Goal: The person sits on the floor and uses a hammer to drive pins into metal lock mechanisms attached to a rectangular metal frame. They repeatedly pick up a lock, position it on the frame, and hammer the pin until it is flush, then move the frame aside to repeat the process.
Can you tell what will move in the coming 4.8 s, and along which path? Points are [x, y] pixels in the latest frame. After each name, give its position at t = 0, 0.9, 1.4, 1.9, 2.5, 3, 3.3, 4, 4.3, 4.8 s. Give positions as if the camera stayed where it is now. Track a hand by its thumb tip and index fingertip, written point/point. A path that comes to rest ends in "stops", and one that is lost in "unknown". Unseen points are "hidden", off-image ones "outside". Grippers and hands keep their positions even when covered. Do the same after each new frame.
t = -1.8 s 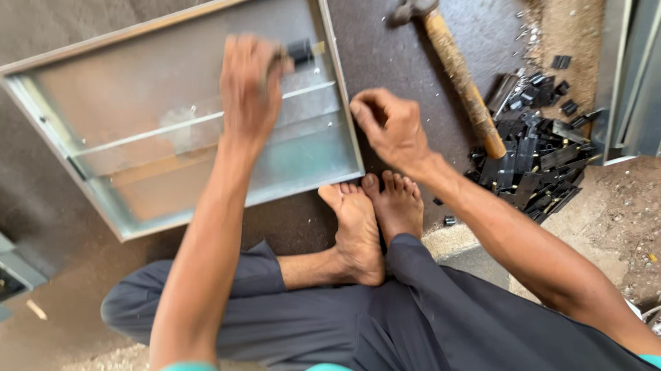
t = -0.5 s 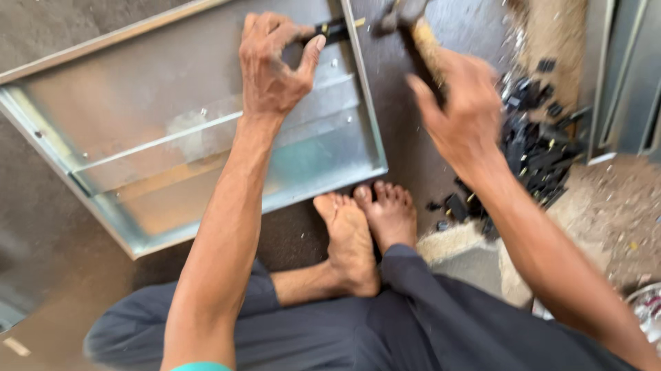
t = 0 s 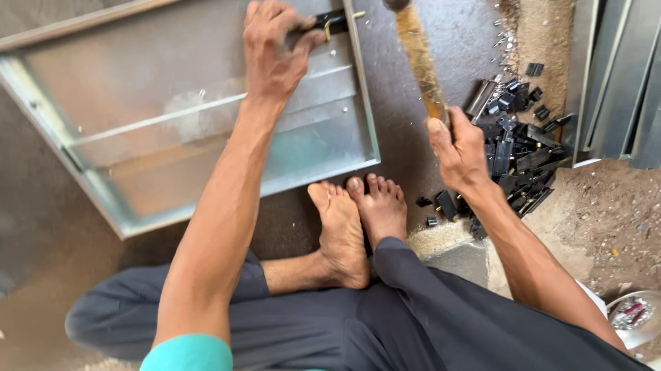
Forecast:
wooden-handled hammer: [420, 60] [534, 61] [601, 84] [576, 46] [444, 64] outside outside [581, 41] [577, 65] [568, 80]
black latch with brass bolt: [328, 23] outside outside stops
thin steel punch: hidden hidden hidden [503, 91] outside outside outside [407, 76] [476, 102] [476, 102]
left hand: [327, 33]/[309, 22] [333, 45]/[334, 26] [471, 88]/[470, 87] [465, 102]/[466, 84] outside outside outside [473, 78]/[471, 75] [454, 73]/[451, 66] [497, 20]/[506, 6]
right hand: [434, 120]/[432, 127] [534, 100]/[514, 122] [605, 117]/[569, 141] [577, 115]/[547, 140] [462, 120]/[461, 147] [529, 83]/[498, 109] [455, 63]/[460, 90] [564, 108]/[534, 136] [564, 125]/[544, 152] [553, 136]/[524, 155]

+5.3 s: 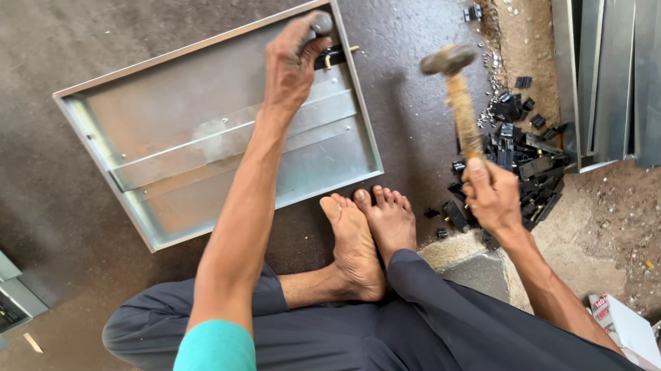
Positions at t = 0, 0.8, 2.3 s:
wooden-handled hammer: [462, 113] [413, 76] [449, 186]
thick cylindrical steel punch: [319, 27] [347, 43] [471, 163]
left hand: [331, 35]/[325, 11] [339, 48]/[338, 21] [314, 85]/[306, 77]
right hand: [472, 165]/[466, 183] [432, 125]/[431, 152] [497, 88]/[503, 92]

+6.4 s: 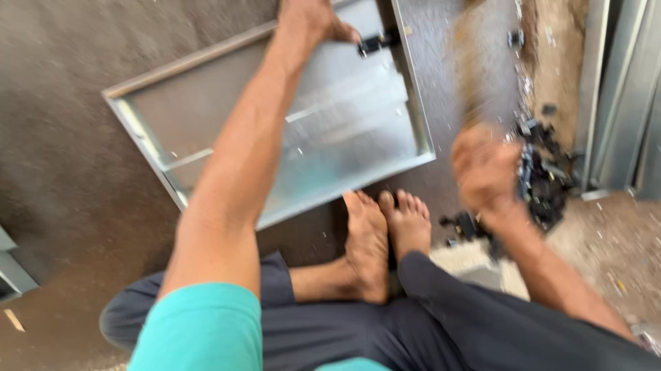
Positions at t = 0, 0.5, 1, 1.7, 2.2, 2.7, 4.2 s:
rectangular sheet metal frame: hidden [270, 123] [255, 76] [206, 134] [247, 110] stops
wooden-handled hammer: [470, 67] [464, 123] [469, 72] [472, 106] stops
right hand: [477, 131]/[462, 144] [470, 160]/[475, 167] [452, 141]/[459, 124] [354, 180]/[350, 168] [477, 191]/[508, 168] [479, 192]/[486, 188] [503, 80]/[507, 80]

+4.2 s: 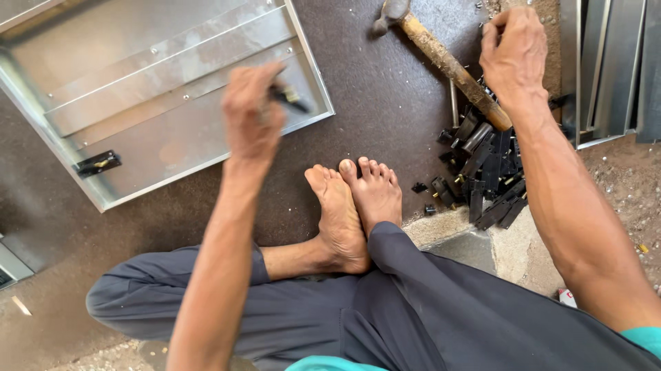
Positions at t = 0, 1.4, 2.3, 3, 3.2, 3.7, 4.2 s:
wooden-handled hammer: [444, 62] [444, 62] [444, 62] [444, 62] [444, 62] [387, 84] [369, 72]
black latch with brass bolt: [287, 96] [295, 75] [308, 68] [327, 60] stops
left hand: [273, 88]/[290, 64] [287, 91]/[285, 71] [301, 80]/[295, 65] [318, 72]/[311, 58] [320, 74]/[311, 61] [312, 68]/[305, 67] [315, 67]/[307, 66]
right hand: [496, 27]/[501, 27] [332, 95]/[330, 87] [341, 51]/[335, 35] [357, 77]/[369, 73] [447, 78]/[479, 63] [405, 135]/[415, 149] [391, 121]/[404, 135]

